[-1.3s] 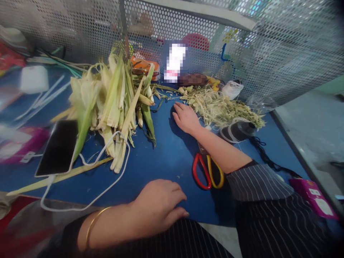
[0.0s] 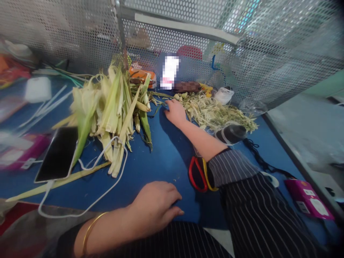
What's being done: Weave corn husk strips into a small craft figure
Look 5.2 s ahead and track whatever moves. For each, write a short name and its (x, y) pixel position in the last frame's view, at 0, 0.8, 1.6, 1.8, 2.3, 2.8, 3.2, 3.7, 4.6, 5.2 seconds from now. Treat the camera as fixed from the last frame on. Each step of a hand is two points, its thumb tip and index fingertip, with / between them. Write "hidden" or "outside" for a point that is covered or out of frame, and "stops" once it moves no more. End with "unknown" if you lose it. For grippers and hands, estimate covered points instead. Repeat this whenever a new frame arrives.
thin greenish husk scrap: (161, 95) (161, 95) (160, 94) (160, 97) (175, 101) (189, 112) (182, 109) (178, 121) (205, 107) hidden
left hand: (183, 212)/(180, 204) (183, 220)/(181, 210) (185, 225)/(180, 210) (184, 221)/(180, 211) (184, 217)/(180, 208) (184, 215)/(180, 205) (183, 212)/(180, 203) stops
right hand: (167, 110)/(165, 103) (167, 98)/(171, 99) (167, 98)/(165, 95) (170, 105)/(166, 102) (181, 111)/(177, 104) (197, 116)/(197, 115) (187, 119)/(186, 117) (190, 132)/(184, 123) (208, 118)/(205, 110) (168, 114)/(165, 109)

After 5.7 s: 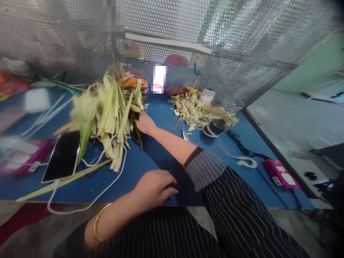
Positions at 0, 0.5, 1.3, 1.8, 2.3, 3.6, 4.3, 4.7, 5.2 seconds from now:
scissors with red and yellow handles: (186, 138) (186, 138) (186, 138) (186, 138) (186, 138) (209, 151) (208, 147) (202, 153) (206, 151)
thin yellowish husk sliver: (176, 124) (177, 125) (207, 91) hidden hidden hidden hidden hidden hidden
left hand: (178, 190)/(176, 187) (178, 190)/(177, 186) (176, 183)/(175, 185) stops
right hand: (140, 118)/(139, 113) (182, 121)/(178, 122) (216, 87)/(213, 85) (193, 100)/(191, 103) (185, 103)/(183, 103) (211, 155)/(205, 144) (202, 145)/(198, 140) (198, 154)/(196, 150) (204, 161)/(202, 152)

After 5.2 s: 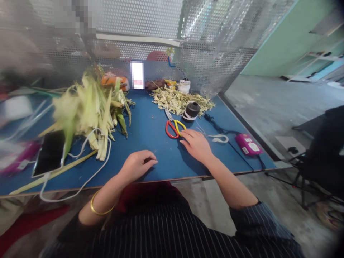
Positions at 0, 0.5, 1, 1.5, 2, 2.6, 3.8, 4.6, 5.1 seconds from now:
scissors with red and yellow handles: (173, 124) (173, 124) (173, 124) (173, 124) (173, 124) (173, 124) (173, 124) (171, 124) (165, 120)
narrow pale corn husk: (107, 110) (107, 110) (109, 101) (147, 117) (148, 116) (150, 113) (148, 111) (136, 126) (132, 121)
left hand: (156, 160)/(156, 163) (144, 130)/(145, 132) (107, 113)/(108, 116) (152, 124)/(151, 125) (155, 127)/(152, 128) (152, 127)/(154, 125) (150, 121)/(151, 116) (143, 120)/(144, 126) (139, 116)/(140, 121)
right hand: (181, 141)/(180, 134) (158, 122)/(157, 119) (156, 131)/(153, 128) (149, 133)/(152, 133) (153, 129)/(156, 132) (156, 129)/(159, 131) (168, 115)/(171, 120) (175, 130)/(176, 123) (164, 122)/(164, 120)

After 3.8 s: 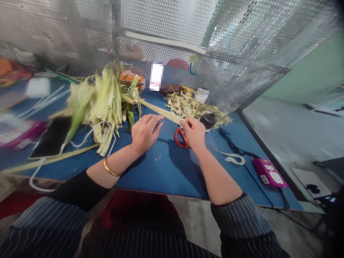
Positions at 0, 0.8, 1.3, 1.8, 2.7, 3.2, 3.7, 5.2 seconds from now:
scissors with red and yellow handles: (181, 134) (183, 131) (180, 125) (178, 128) (173, 134) (173, 133) (175, 135) (195, 139)
narrow pale corn husk: (161, 112) (146, 126) (142, 120) (140, 116) (144, 119) (144, 120) (137, 124) (174, 132)
left hand: (162, 123)/(164, 118) (154, 121)/(153, 127) (151, 115)/(150, 121) (146, 111)/(147, 116) (151, 114)/(150, 119) (151, 115)/(150, 120) (142, 109)/(144, 109) (168, 134)/(168, 136)
right hand: (182, 121)/(183, 127) (185, 139)/(188, 132) (177, 128)/(176, 125) unknown

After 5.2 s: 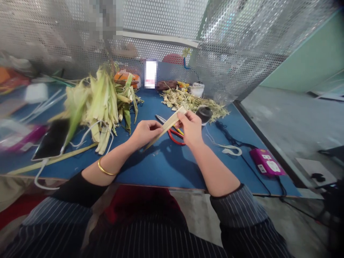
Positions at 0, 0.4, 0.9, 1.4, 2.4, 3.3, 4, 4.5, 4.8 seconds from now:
narrow pale corn husk: (167, 127) (165, 124) (168, 127) (162, 134) (159, 133) (139, 119) (147, 130) (149, 133) (156, 135)
thin pale corn husk strip: hidden hidden hidden hidden hidden (214, 136) (164, 130) stops
left hand: (163, 129)/(163, 132) (160, 129)/(162, 130) (166, 129)/(164, 131) (163, 124)/(160, 129) (160, 123)/(161, 125) (141, 116)/(141, 118) (155, 114)/(157, 121) (155, 116)/(159, 120) (160, 118)/(166, 118)
right hand: (177, 112)/(178, 116) (164, 128)/(166, 127) (169, 123)/(170, 124) (163, 125)/(165, 126) (163, 123)/(164, 126) (197, 120)/(195, 128) (163, 127)/(163, 132) (164, 124)/(166, 129) (158, 129)/(160, 133)

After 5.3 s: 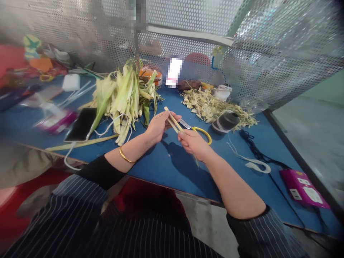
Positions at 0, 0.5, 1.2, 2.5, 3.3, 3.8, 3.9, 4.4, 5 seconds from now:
narrow pale corn husk: (177, 130) (184, 128) (180, 132) (174, 138) stops
thin pale corn husk strip: (181, 130) (187, 128) (183, 132) (181, 143) stops
wide pale corn husk: hidden hidden hidden (128, 88) (128, 88) (141, 81) (170, 92) (189, 125) (211, 113)
pointed yellow-green corn husk: hidden hidden hidden hidden (119, 77) (139, 63) (170, 84) (184, 108) (130, 85)
left hand: (169, 110)/(173, 115) (135, 88)/(139, 89) (159, 114)/(163, 110) (134, 105)/(134, 105) (117, 95)/(116, 92) (139, 90)/(139, 90) (164, 107)/(162, 106) (180, 121)/(176, 125) (169, 98)/(168, 112)
right hand: (177, 132)/(180, 139) (187, 133)/(187, 130) (184, 136)/(180, 130) (179, 131)/(178, 129) (176, 135)/(175, 133) (177, 133)/(175, 131) (181, 127)/(180, 126) (192, 122)/(192, 123) (198, 122)/(194, 121)

